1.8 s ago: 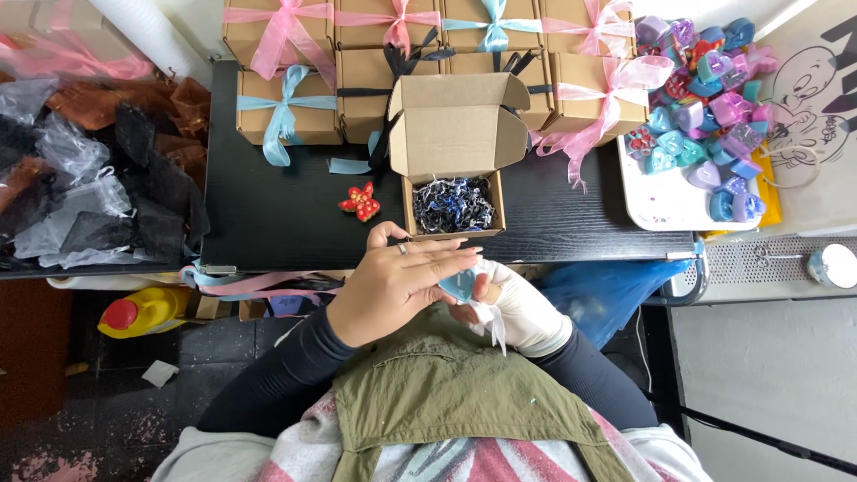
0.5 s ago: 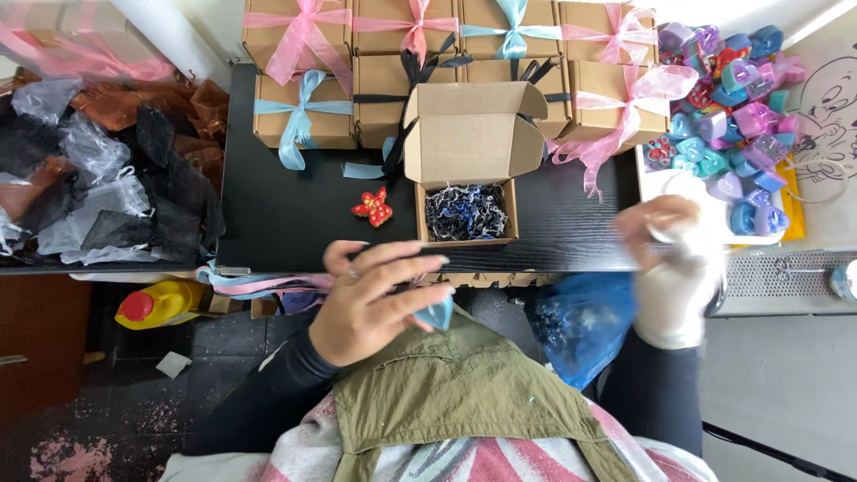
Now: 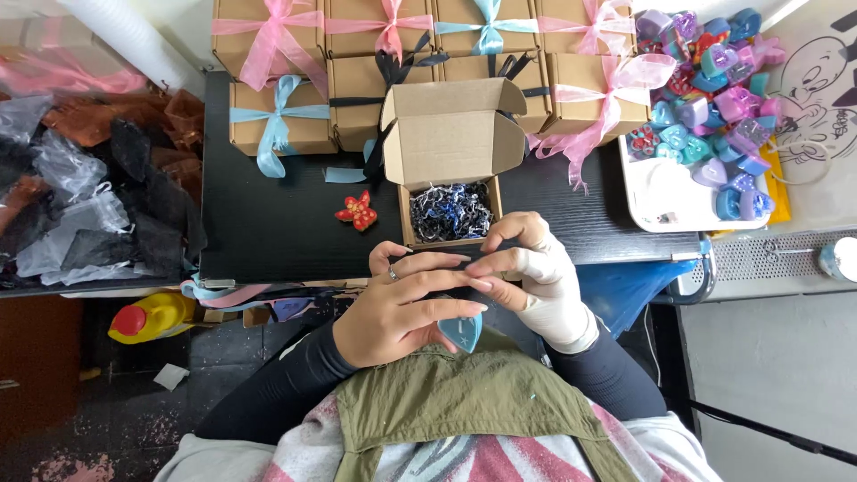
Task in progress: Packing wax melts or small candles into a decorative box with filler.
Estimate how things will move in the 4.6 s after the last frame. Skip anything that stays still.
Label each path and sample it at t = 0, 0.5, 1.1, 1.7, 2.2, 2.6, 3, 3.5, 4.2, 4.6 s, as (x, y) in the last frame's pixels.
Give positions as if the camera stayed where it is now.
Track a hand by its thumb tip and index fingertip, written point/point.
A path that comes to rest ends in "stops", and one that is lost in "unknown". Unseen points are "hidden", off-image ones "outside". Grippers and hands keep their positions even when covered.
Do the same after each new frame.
light blue heart wax melt: (462, 331) (446, 304) (441, 290) (297, 233) (330, 230) (300, 238) stops
black organza drawstring bag: (130, 147) (130, 147) (130, 147) (130, 147) (130, 147) (130, 147) hidden hidden (98, 150) (85, 124)
left hand: (460, 349)/(477, 310) (447, 335)/(458, 288) (439, 322)/(447, 270) (311, 250)/(296, 213) (345, 247)/(327, 208) (223, 222)/(209, 202) (162, 180)/(149, 166) (177, 150)/(169, 139) (119, 163)/(82, 141) (70, 138)/(66, 140)
right hand: (472, 288)/(475, 272) (689, 208)/(702, 204) (709, 200)/(728, 198) (566, 203)/(569, 200) (571, 200)/(569, 203) (573, 200)/(569, 202) (578, 197)/(571, 206) (579, 198)/(573, 206) (576, 199)/(569, 206) (584, 202)/(575, 205)

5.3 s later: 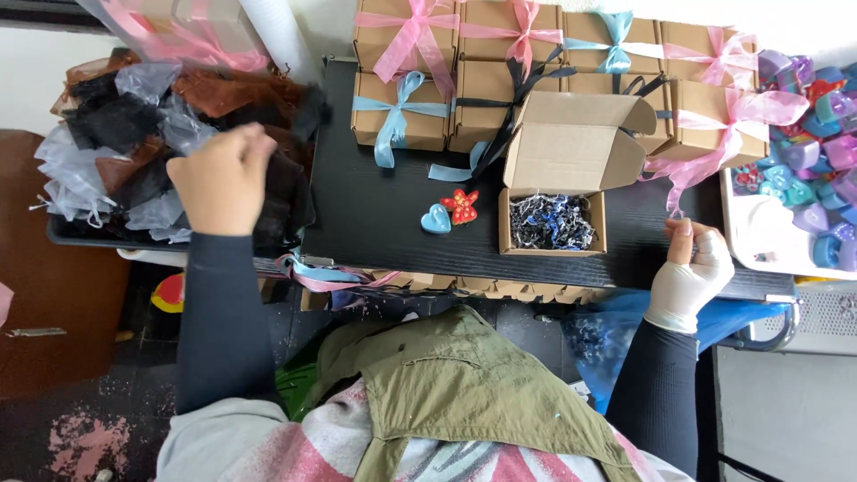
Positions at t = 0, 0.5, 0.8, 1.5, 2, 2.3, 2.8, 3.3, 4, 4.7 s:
light blue heart wax melt: (435, 220) (435, 220) (435, 220) (435, 220) (435, 220) (435, 220) (435, 220) (467, 239) (506, 264) (477, 267)
white organza drawstring bag: (185, 131) (178, 116) (225, 139) (524, 334) (496, 323) (520, 336) (461, 291) (362, 252) (468, 266) (477, 265)
left hand: (264, 146)/(252, 142) (207, 130)/(201, 129) (209, 129)/(185, 91) (509, 287)/(506, 283) (507, 276)/(501, 273) (503, 281)/(500, 283) (476, 331)/(497, 288) (369, 262)/(358, 239) (453, 269)/(460, 247) (500, 288)/(481, 248)
right hand: (688, 222)/(674, 228) (670, 216)/(660, 221) (672, 219)/(661, 224) (543, 306)/(538, 273) (543, 337)/(523, 299) (560, 327)/(563, 322) (483, 314)/(488, 295) (424, 233)/(397, 204) (498, 290)/(509, 241) (481, 299)/(498, 282)

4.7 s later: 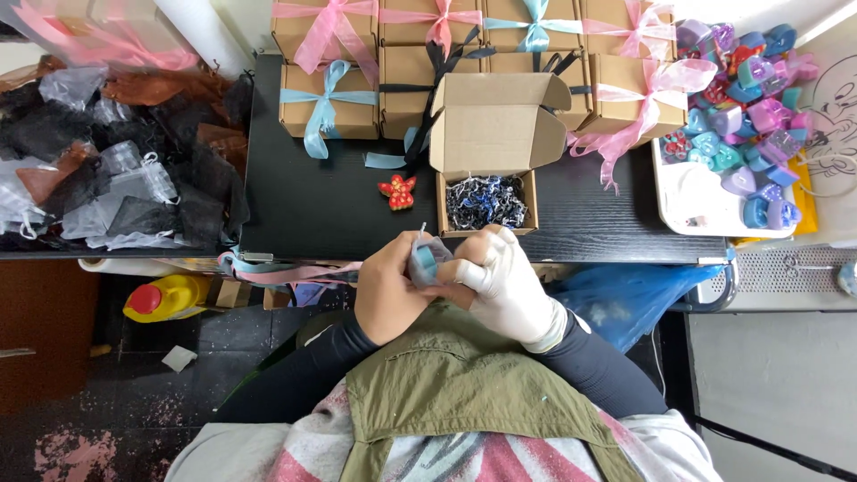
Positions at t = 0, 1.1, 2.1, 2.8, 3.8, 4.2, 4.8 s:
light blue heart wax melt: (424, 264) (436, 313) (479, 219) (467, 220) stops
red and yellow star wax melt: (398, 191) (398, 191) (398, 191) (398, 191) (463, 271) (506, 265) (489, 292)
white organza drawstring bag: (427, 261) (446, 310) (478, 213) (463, 212) stops
brown organza drawstring bag: hidden hidden hidden hidden hidden (434, 259) (447, 297)
left hand: (453, 282)/(430, 244) (424, 237)/(435, 256) (458, 246)/(457, 241) (418, 228)/(405, 209) (475, 303)/(464, 238) (412, 254)/(440, 204) (424, 245)/(456, 199)
right hand: (432, 295)/(445, 277) (494, 356)/(525, 348) (486, 226)/(481, 193) (473, 225)/(467, 206) (481, 284)/(467, 235) (521, 267)/(502, 246) (505, 295)/(502, 280)

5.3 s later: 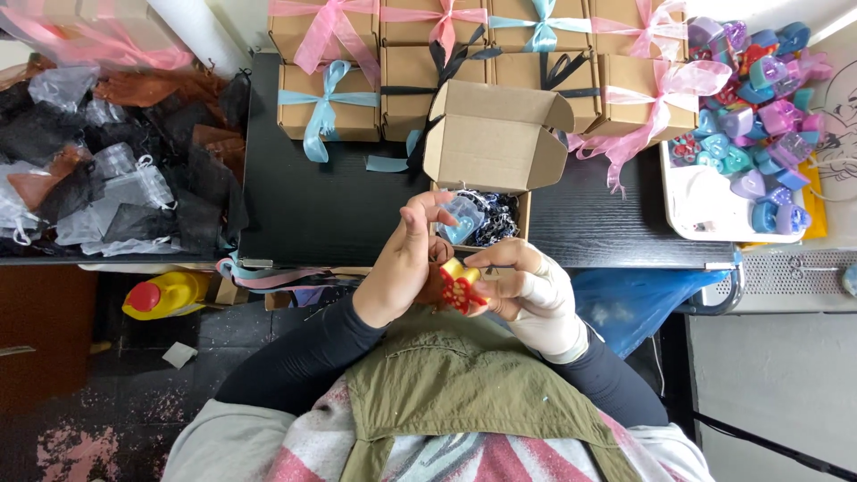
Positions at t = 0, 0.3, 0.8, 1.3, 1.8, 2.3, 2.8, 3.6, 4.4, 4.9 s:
red and yellow star wax melt: (461, 289) (453, 286) (456, 286) (500, 300) (510, 299) (528, 306) (531, 293) (522, 307) (509, 296) (494, 286)
brown organza drawstring bag: (435, 274) (434, 266) (437, 263) (457, 310) (454, 303) (475, 298) (486, 290) (464, 306) (480, 318) (480, 316)
left hand: (403, 210)/(451, 199) (405, 213)/(439, 195) (407, 221)/(440, 197) (453, 279)/(459, 296) (461, 293)/(459, 288) (461, 290)/(474, 277) (460, 284)/(446, 278) (429, 252)/(422, 241) (489, 302)/(511, 287) (472, 293)/(514, 260)
right hand: (471, 300)/(482, 288) (467, 300)/(473, 283) (472, 291)/(474, 276) (518, 293)/(508, 279) (528, 296)/(520, 281) (541, 312)/(548, 303) (546, 302)/(549, 286) (544, 311)/(539, 295) (521, 299)/(511, 266) (498, 314)/(515, 304)

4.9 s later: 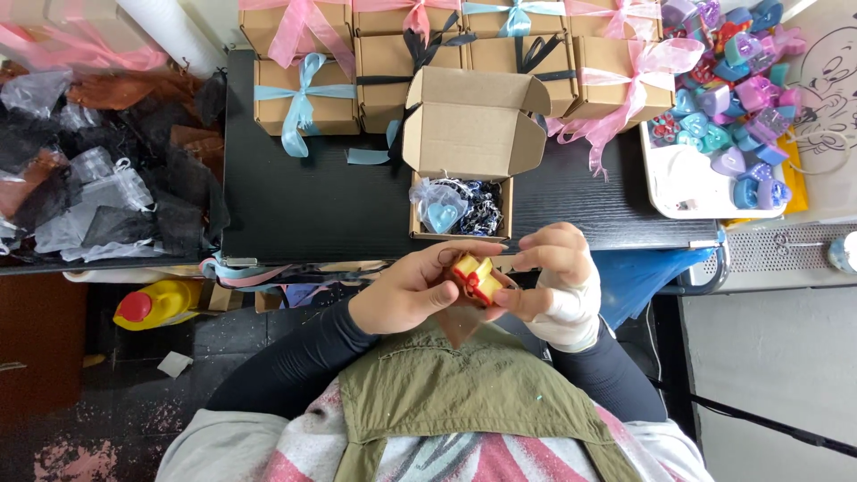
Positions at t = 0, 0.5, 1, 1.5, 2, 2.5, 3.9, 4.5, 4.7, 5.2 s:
red and yellow star wax melt: (475, 280) (476, 285) (482, 305) (473, 300) (445, 290) (432, 293) (460, 203) (461, 209) (464, 210) (475, 205)
brown organza drawstring bag: (465, 311) (473, 305) (482, 305) (473, 291) (453, 282) (439, 288) (460, 203) (464, 209) (467, 209) (477, 205)
left hand: (455, 288)/(498, 253) (458, 263)/(488, 253) (461, 276)/(490, 273) (442, 262)/(485, 245) (459, 254)/(462, 245) (417, 227)/(446, 222) (448, 230)/(438, 208) (458, 225)/(455, 192) (465, 219)/(467, 200) (463, 212)/(469, 195)
right hand: (483, 307)/(499, 297) (496, 330)/(512, 304) (500, 343)/(506, 322) (487, 296)/(505, 289) (474, 291)/(495, 271) (512, 347)/(547, 326) (476, 198)/(482, 186) (460, 261)/(478, 223) (456, 269)/(471, 225) (466, 251)/(471, 239)

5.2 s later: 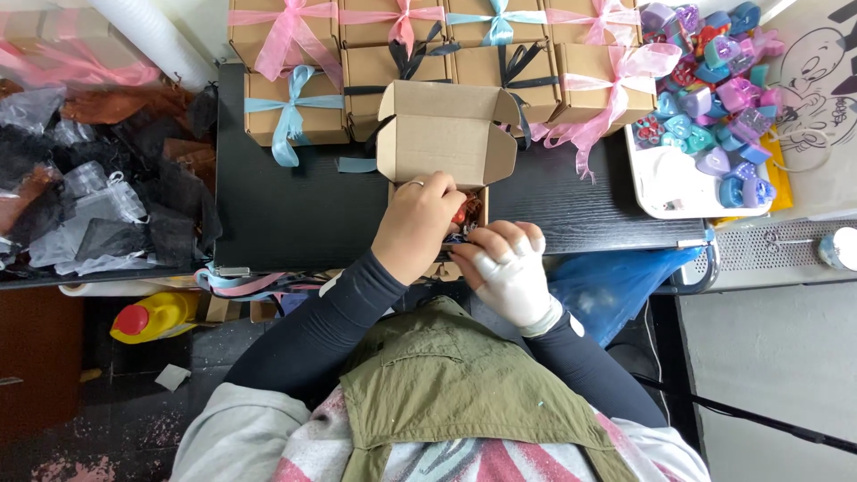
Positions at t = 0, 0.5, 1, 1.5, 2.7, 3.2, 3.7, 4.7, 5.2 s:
light blue heart wax melt: (420, 222) (420, 222) (418, 230) (430, 249) hidden hidden hidden hidden hidden
red and yellow star wax melt: (463, 212) (445, 204) (455, 214) (469, 234) hidden hidden hidden hidden hidden
cardboard box with shredded paper filler: (438, 213) (438, 213) (439, 220) (453, 237) (445, 257) (454, 258) (446, 265) (434, 213) (468, 201)
white organza drawstring bag: (415, 216) (415, 216) (412, 221) (426, 240) hidden hidden hidden hidden hidden
brown organza drawstring bag: (466, 212) (448, 205) (458, 215) (472, 236) hidden hidden hidden hidden hidden
left hand: (452, 219)/(457, 202) (411, 217)/(375, 185) (434, 261)/(352, 168) (445, 281)/(361, 179) (432, 277)/(408, 223) (446, 295)/(421, 233) (432, 287)/(399, 203) (424, 257)/(436, 233) (410, 237)/(430, 216)
right hand: (456, 257)/(460, 245) (515, 224)/(526, 200) (506, 226)/(500, 163) (510, 265)/(513, 183) (510, 321)/(507, 235) (518, 271)/(526, 206) (489, 295)/(527, 204) (458, 271)/(453, 245) (480, 250)/(496, 213)

